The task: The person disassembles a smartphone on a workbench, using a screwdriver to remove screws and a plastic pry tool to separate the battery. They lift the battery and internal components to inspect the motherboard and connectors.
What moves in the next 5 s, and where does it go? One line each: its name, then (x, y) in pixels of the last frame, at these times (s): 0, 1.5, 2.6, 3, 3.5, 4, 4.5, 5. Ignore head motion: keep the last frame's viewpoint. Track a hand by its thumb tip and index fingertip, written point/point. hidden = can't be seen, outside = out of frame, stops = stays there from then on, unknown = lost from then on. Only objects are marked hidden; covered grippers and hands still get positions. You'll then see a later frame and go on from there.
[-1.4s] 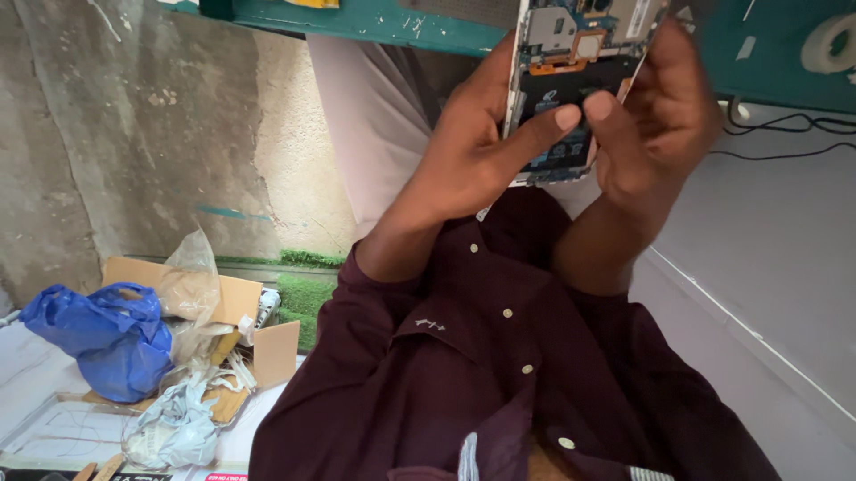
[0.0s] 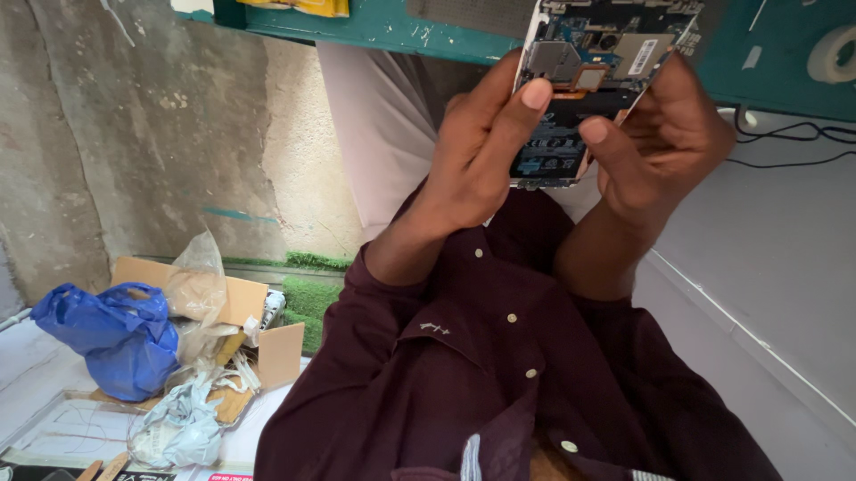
opened white smartphone: (588, 80) (585, 79) (576, 76) (569, 66) (526, 38) (504, 30) (491, 34) (491, 33)
black phone battery: (564, 131) (570, 128) (563, 127) (564, 115) (539, 69) (517, 66) (505, 69) (506, 67)
left hand: (535, 87)/(567, 74) (558, 104)/(566, 56) (549, 86)/(562, 54) (531, 90)/(558, 42) (488, 51)/(510, 17) (421, 47)/(531, 21) (397, 40)/(530, 11) (400, 39)/(534, 19)
right hand: (595, 117)/(639, 41) (597, 106)/(641, 26) (588, 100)/(632, 17) (598, 80)/(630, 6) (554, 96)/(605, 56) (569, 71)/(586, 73) (594, 79)/(606, 76) (586, 73)/(600, 74)

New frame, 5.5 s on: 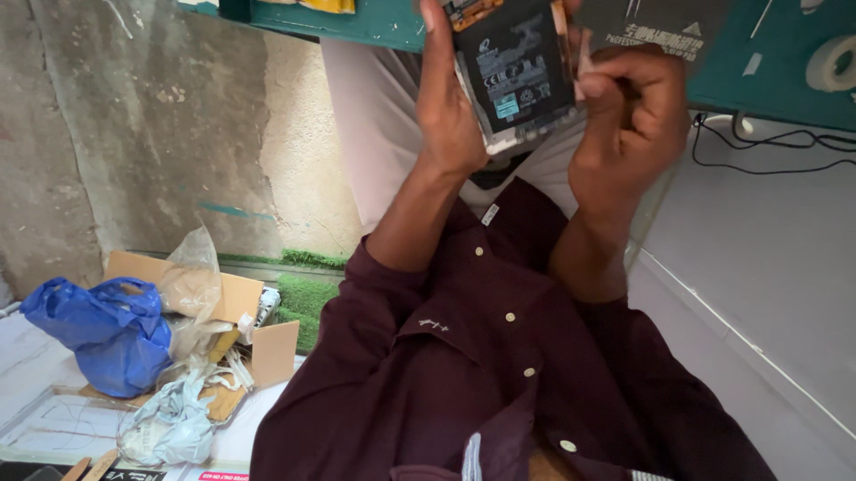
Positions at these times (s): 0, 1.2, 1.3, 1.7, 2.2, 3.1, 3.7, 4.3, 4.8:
opened white smartphone: (506, 33) (503, 24) (485, 28) (501, 44) (503, 32) (495, 27) (508, 20) (509, 24) (514, 26)
black phone battery: (514, 67) (529, 84) (542, 83) (680, 81) (769, 57) (716, 39) outside outside outside
left hand: (421, 17)/(540, 20) (423, 26)/(541, 15) (408, 22)/(527, 12) (411, 28)/outside (487, 45)/(545, 4) (469, 48)/outside (535, 44)/outside (520, 20)/outside (526, 29)/outside
right hand: (594, 71)/(604, 72) (554, 92)/(584, 56) (568, 95)/(596, 61) (690, 83)/(686, 19) (705, 117)/outside (707, 45)/(710, 24) outside outside outside

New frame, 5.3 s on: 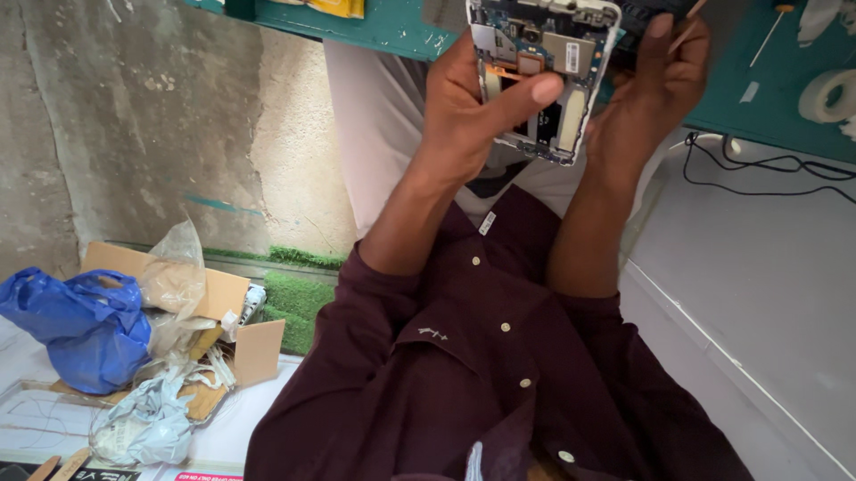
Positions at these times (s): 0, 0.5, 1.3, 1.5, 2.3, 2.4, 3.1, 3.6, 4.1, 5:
opened white smartphone: (538, 69) (529, 69) (529, 45) (531, 45) outside outside outside outside outside outside
black phone battery: (645, 24) (637, 25) (621, 31) (623, 32) outside outside outside outside stops
left hand: (547, 84)/(539, 49) (541, 85)/(534, 53) (511, 14)/(520, 11) (512, 10)/(521, 7) outside outside outside outside outside outside
right hand: (666, 21)/(654, 27) (666, 21)/(653, 23) (667, 21)/(659, 7) (663, 22)/outside outside outside outside outside outside outside

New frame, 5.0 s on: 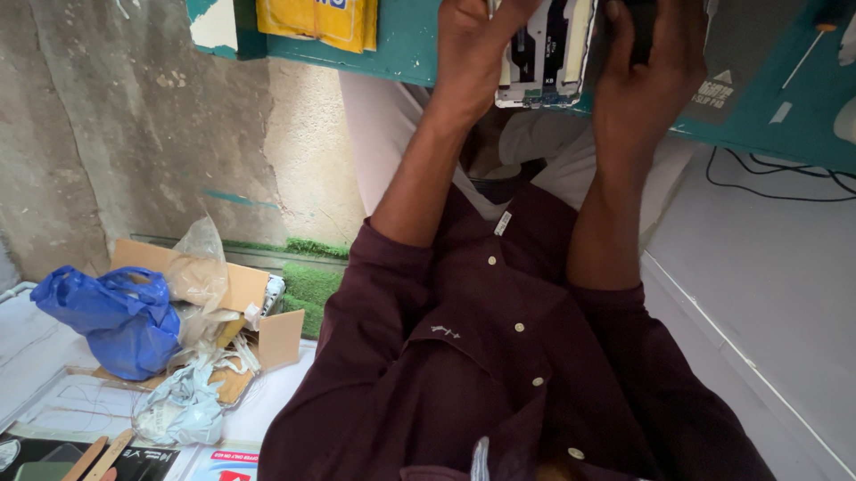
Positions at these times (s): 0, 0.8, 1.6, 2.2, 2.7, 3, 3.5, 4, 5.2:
opened white smartphone: (546, 33) (544, 35) (540, 33) (534, 27) (522, 22) (523, 17) (527, 13) (531, 16) (553, 19)
black phone battery: (639, 20) (636, 20) (629, 15) (643, 11) (584, 14) (557, 16) stops
left hand: (529, 1)/(520, 32) (533, 3)/(538, 16) (499, 2)/(510, 15) outside/(498, 4) outside outside (497, 4)/outside (521, 1)/(523, 7) outside
right hand: (618, 6)/outside (619, 6)/outside (604, 16)/outside outside (547, 50)/(587, 31) (517, 59)/(548, 45) (507, 68)/(543, 27) (506, 68)/(547, 12) (542, 38)/outside

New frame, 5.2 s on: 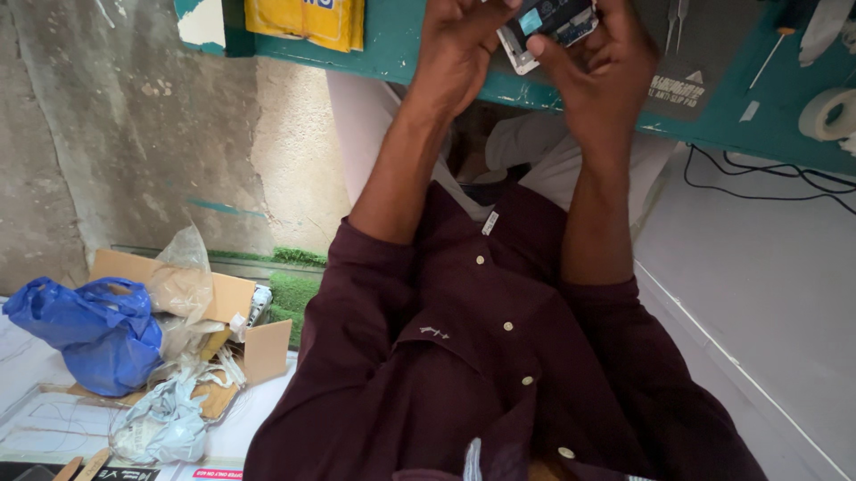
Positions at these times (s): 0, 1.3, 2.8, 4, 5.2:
opened white smartphone: (542, 20) (531, 21) outside outside outside
black phone battery: (546, 12) (531, 11) outside outside (554, 23)
left hand: (508, 1)/outside outside/(508, 4) (535, 6)/(508, 20) (539, 6)/outside (553, 42)/outside
right hand: (531, 38)/outside (535, 33)/outside (582, 11)/outside (559, 19)/outside outside

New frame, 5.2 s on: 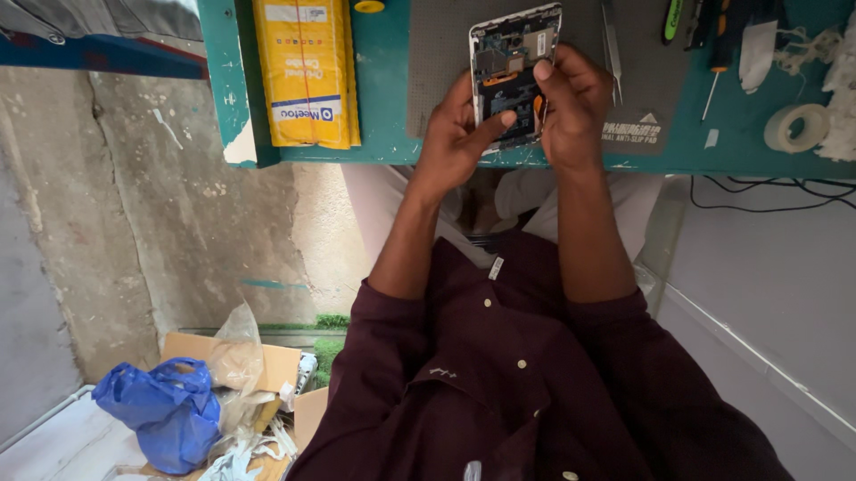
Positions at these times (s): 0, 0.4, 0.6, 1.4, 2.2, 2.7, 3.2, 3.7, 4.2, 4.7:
metal tweezers: (613, 51) (613, 51) (613, 51) (613, 51) (613, 51) (613, 51) (613, 51) (613, 51) (611, 52) (604, 4)
left hand: (513, 117)/(505, 69) (514, 119)/(505, 65) (513, 120)/(506, 66) (512, 121)/(504, 62) (511, 121)/(504, 65) (509, 124)/(503, 65) (510, 117)/(505, 66) (501, 95)/(504, 67) stops
right hand: (543, 65)/(530, 60) (544, 66)/(531, 59) (543, 67)/(530, 61) (543, 64)/(533, 52) (543, 61)/(531, 51) (543, 66)/(529, 52) (540, 69)/(530, 51) (537, 68)/(537, 43) (599, 58)/(610, 19) (620, 47)/(622, 23)

